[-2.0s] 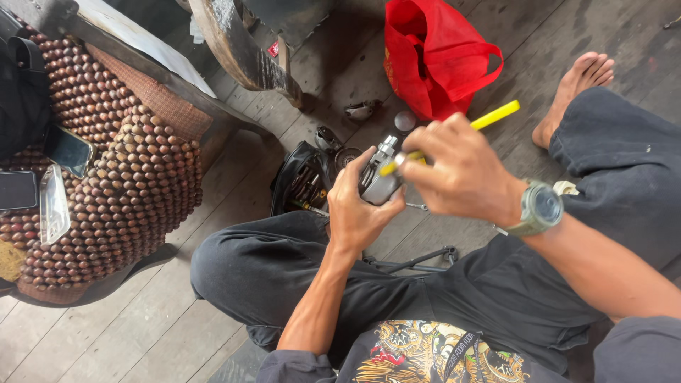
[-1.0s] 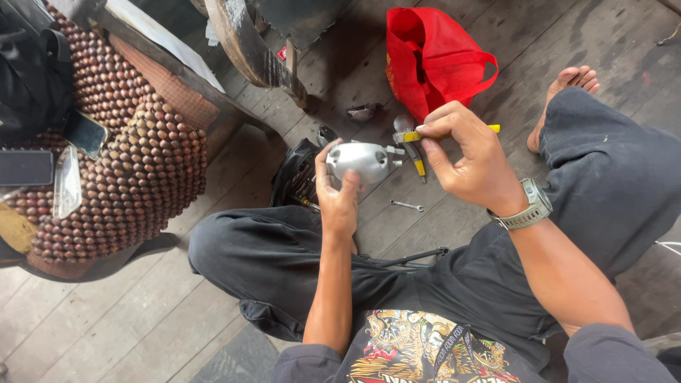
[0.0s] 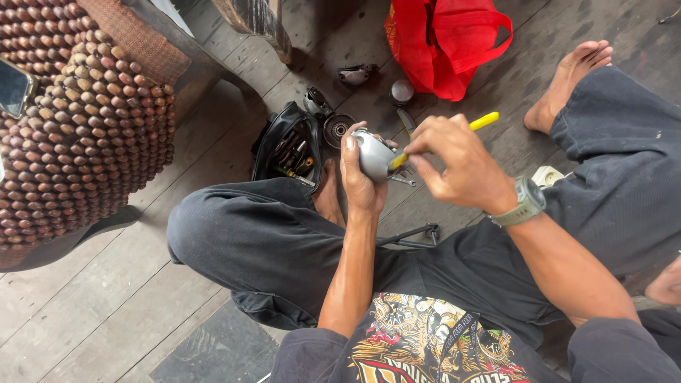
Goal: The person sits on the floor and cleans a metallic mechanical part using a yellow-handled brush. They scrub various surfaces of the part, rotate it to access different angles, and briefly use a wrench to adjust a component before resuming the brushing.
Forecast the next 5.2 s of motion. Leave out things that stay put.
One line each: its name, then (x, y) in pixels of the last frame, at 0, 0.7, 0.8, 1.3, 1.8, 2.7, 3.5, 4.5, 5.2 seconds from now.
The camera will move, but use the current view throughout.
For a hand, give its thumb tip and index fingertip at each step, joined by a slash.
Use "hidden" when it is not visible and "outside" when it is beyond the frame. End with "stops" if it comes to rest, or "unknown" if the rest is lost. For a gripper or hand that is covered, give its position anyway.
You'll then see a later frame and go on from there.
silver metal mechanical part: (373, 155) (375, 162) (374, 161) (377, 164) (378, 163) (382, 163) (383, 165) stops
yellow-handled brush: (443, 140) (434, 153) (446, 142) (436, 156) (449, 148) (444, 158) (457, 149) (445, 159) (458, 153)
left hand: (347, 140)/(361, 122) (348, 141)/(364, 123) (346, 140)/(364, 124) (352, 142)/(369, 126) (352, 141)/(370, 126) (355, 143)/(374, 125) (357, 143)/(373, 125) (360, 145)/(375, 132) (362, 146)/(377, 133)
right hand: (412, 154)/(411, 155) (402, 173)/(405, 175) (410, 160)/(414, 161) (403, 175)/(410, 179) (412, 165)/(419, 169) (407, 176)/(415, 179) (418, 169)/(425, 172) (410, 177)/(413, 184) (420, 173)/(429, 170)

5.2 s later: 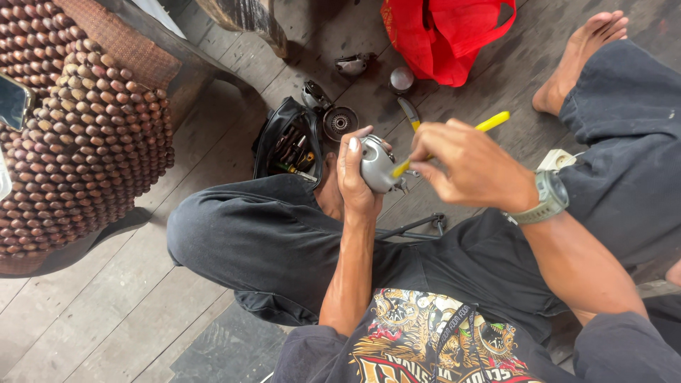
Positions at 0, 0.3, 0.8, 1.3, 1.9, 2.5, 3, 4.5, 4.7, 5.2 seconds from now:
yellow-handled brush: (450, 145) (451, 141) (434, 157) (451, 145) (453, 143) (456, 142) (449, 148) (442, 158) (454, 146) (455, 145)
left hand: (352, 142)/(368, 127) (354, 143)/(370, 127) (356, 144)/(373, 129) (358, 144)/(377, 129) stops
right hand: (412, 167)/(421, 164) (414, 164)/(422, 161) (400, 181)/(409, 178) (413, 166)/(423, 165) (414, 165)/(424, 162) (418, 162)/(426, 161) (410, 169)/(419, 170) (404, 178)/(413, 178) (415, 164)/(422, 162) (418, 162)/(426, 160)

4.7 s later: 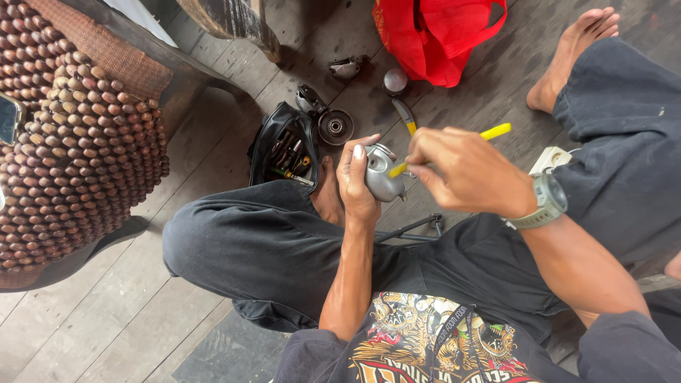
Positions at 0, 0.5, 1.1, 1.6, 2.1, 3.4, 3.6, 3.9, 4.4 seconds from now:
silver metal mechanical part: (383, 173) (381, 174) (380, 169) (387, 162) (388, 160) (393, 166) stops
yellow-handled brush: (449, 150) (450, 149) (450, 147) (449, 146) (456, 138) (457, 145) (458, 144) (458, 143) (466, 140)
left hand: (359, 149)/(377, 136) (357, 149)/(376, 135) (355, 153)/(372, 132) (363, 147)/(376, 123) (338, 146)/(376, 124) (361, 144)/(394, 131) (360, 146)/(393, 131) (360, 147)/(391, 127) (365, 144)/(396, 130)
right hand: (411, 169)/(418, 167) (413, 166)/(421, 164) (415, 164)/(420, 160) (414, 160)/(418, 156) (423, 150)/(425, 144) (425, 156)/(427, 153) (428, 155)/(430, 150) (424, 153)/(428, 149) (435, 149)/(437, 145)

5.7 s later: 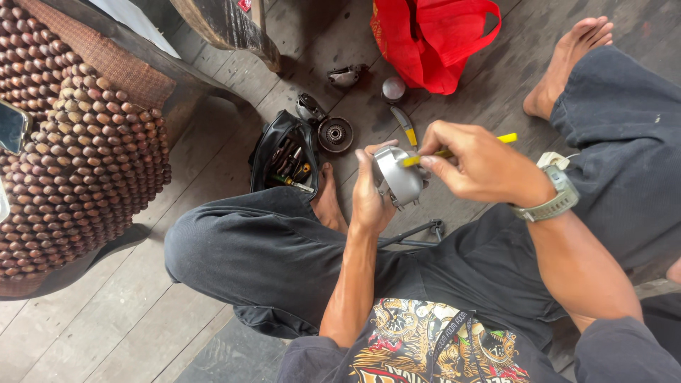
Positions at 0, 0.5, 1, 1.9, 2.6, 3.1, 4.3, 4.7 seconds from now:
yellow-handled brush: (459, 150) (464, 148) (452, 155) (457, 149) (449, 157) (457, 152) (448, 146) (454, 136)
left hand: (356, 155)/(398, 141) (357, 157)/(387, 142) (358, 158)/(384, 142) (356, 162)/(391, 152) (362, 156)/(391, 150) (363, 155)/(390, 147) (357, 165)/(391, 154) (351, 168)/(389, 155)
right hand: (425, 161)/(427, 157) (432, 160)/(434, 156) (420, 171)/(421, 166) (422, 158)/(424, 157) (416, 173)/(419, 169) (424, 166)/(426, 163) (411, 167)/(421, 168) (416, 159)/(427, 159)

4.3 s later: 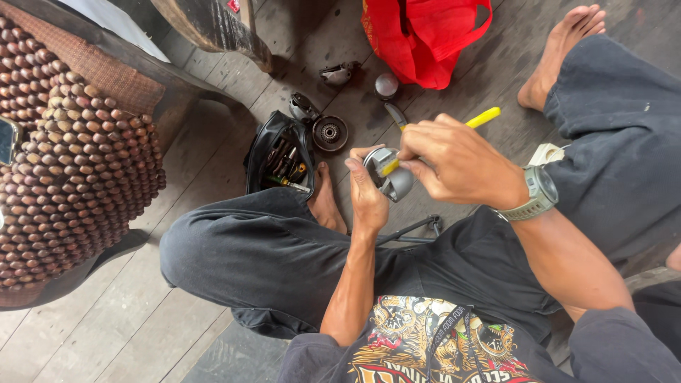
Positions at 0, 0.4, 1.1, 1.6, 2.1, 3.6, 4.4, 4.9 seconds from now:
silver metal mechanical part: (388, 174) (386, 173) (382, 176) (375, 169) (385, 158) stops
yellow-handled brush: (439, 141) (444, 132) (469, 119) (460, 121) (440, 132) (455, 123) (458, 119) (446, 131)
left hand: (348, 164)/(383, 152) (343, 167)/(381, 152) (330, 169)/(379, 150) (402, 172)/(364, 138) (408, 165)/(380, 135) (410, 168)/(388, 144) stops
right hand: (403, 164)/(413, 165) (408, 156)/(418, 156) (431, 133)/(437, 129) (430, 135)/(432, 130) (405, 158)/(413, 160) (418, 150)/(427, 152) (420, 147)/(428, 149) (414, 159)/(422, 162)

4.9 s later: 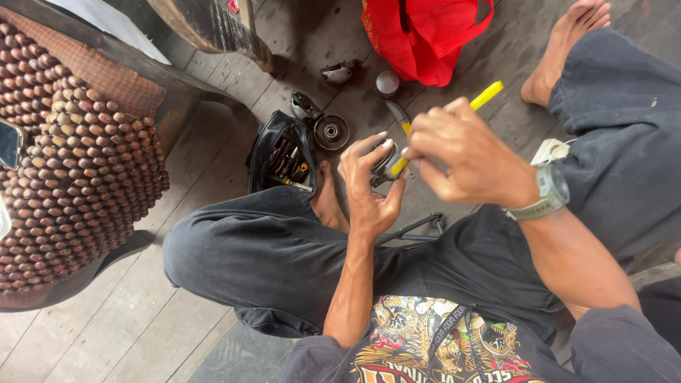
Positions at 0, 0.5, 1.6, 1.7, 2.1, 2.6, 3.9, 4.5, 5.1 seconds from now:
silver metal mechanical part: (384, 163) (386, 163) (384, 162) (381, 161) (382, 157) (377, 154) (366, 162) (354, 167) (357, 171)
yellow-handled brush: (446, 130) (446, 132) (469, 113) (467, 114) (443, 134) (450, 127) (432, 154) (426, 173) (419, 142)
left hand: (410, 169)/(391, 144) (412, 171)/(395, 145) (409, 175)/(381, 145) (407, 175)/(378, 142) (405, 175)/(369, 138) (405, 173)/(376, 146) (389, 188)/(358, 168) (349, 189)/(340, 177) (347, 189)/(338, 161)
right hand: (413, 159)/(421, 162) (412, 162)/(420, 165) (433, 133)/(441, 137) (433, 131)/(438, 134) (409, 153)/(415, 157) (417, 149)/(425, 151) (399, 172)/(406, 176) (394, 180)/(397, 187) (410, 144)/(409, 142)

